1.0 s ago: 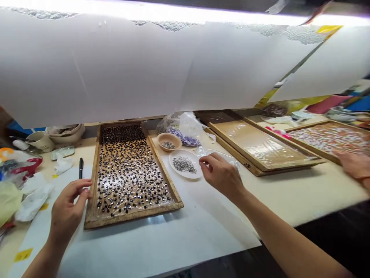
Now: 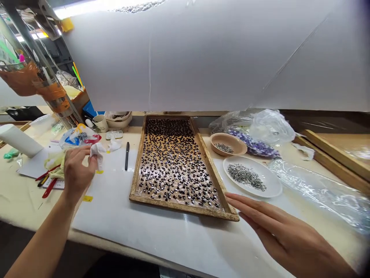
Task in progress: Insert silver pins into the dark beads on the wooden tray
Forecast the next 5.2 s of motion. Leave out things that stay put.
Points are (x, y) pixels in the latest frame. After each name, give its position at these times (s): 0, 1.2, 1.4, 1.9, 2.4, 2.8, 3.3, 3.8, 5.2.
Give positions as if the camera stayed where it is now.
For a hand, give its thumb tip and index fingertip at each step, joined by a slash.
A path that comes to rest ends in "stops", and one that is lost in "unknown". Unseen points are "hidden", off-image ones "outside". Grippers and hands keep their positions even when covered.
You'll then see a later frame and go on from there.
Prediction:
crumpled white tissue: (97, 153) (162, 179) (173, 179) (186, 228) (178, 245) (195, 254) (198, 237) (206, 251) hidden
left hand: (95, 157)/(94, 155) (154, 176)/(161, 175) (169, 192)/(174, 178) (189, 238)/(183, 244) (189, 220)/(188, 257) (204, 250)/(210, 263) (206, 268)/(211, 236) (192, 269)/(200, 275) (209, 244)/(210, 245)
right hand: (246, 219)/(228, 199) (180, 219)/(162, 194) (197, 226)/(184, 176) (213, 256)/(165, 203) (190, 241)/(174, 210) (195, 241)/(168, 217) (209, 230)/(184, 218) (206, 246)/(177, 209) (199, 276)/(205, 214)

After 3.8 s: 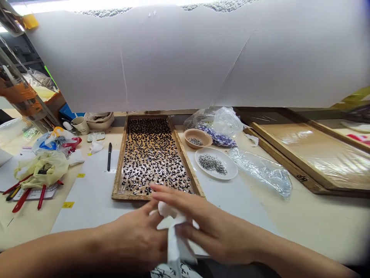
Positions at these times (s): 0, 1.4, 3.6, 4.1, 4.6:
black pen: (109, 157) (109, 157) (10, 146) outside hidden
crumpled white tissue: (175, 232) hidden (79, 176) stops
left hand: (166, 250)/(173, 254) (173, 223)/(178, 226) outside outside outside
right hand: (173, 226)/(150, 199) (166, 252)/(162, 196) unknown

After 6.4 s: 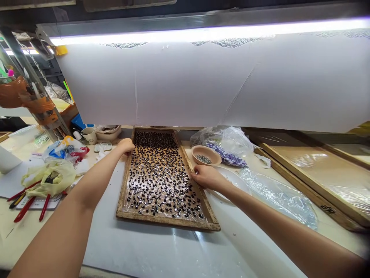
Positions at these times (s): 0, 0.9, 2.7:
wooden tray of dark beads: (161, 177) (169, 208) hidden
left hand: (136, 151)/(132, 150) (128, 170)/(125, 167) unknown
right hand: (194, 174)/(195, 177) (206, 192)/(207, 194) outside

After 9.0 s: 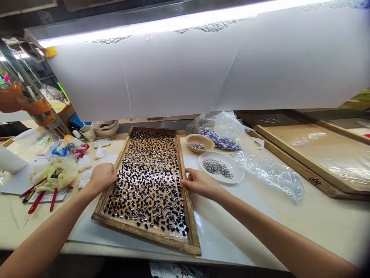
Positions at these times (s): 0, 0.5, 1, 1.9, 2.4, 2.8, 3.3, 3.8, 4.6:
wooden tray of dark beads: (150, 180) (157, 173) (155, 169) (155, 167) (153, 163) stops
left hand: (115, 174)/(112, 169) (125, 170)/(119, 173) (125, 164)/(120, 171) (124, 164)/(120, 168) (125, 165)/(124, 163) (125, 164)/(126, 161) stops
right hand: (182, 180)/(183, 179) (188, 165)/(187, 165) (187, 162)/(186, 160) (191, 156)/(186, 156) (183, 154)/(179, 157) (183, 154)/(177, 157) stops

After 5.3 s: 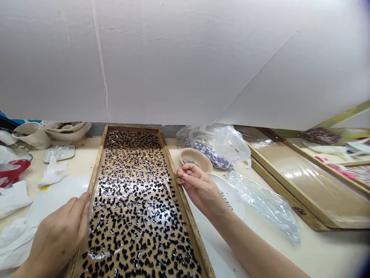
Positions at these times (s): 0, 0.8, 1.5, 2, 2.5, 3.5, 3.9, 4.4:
wooden tray of dark beads: (135, 198) (135, 210) stops
crumpled white tissue: (16, 243) (16, 243) (11, 249) outside outside hidden hidden (35, 204)
left hand: (88, 209)/(90, 195) (8, 228)/(22, 218) outside/(1, 247) outside outside unknown
right hand: (181, 173)/(185, 169) (191, 173)/(188, 170) outside outside unknown

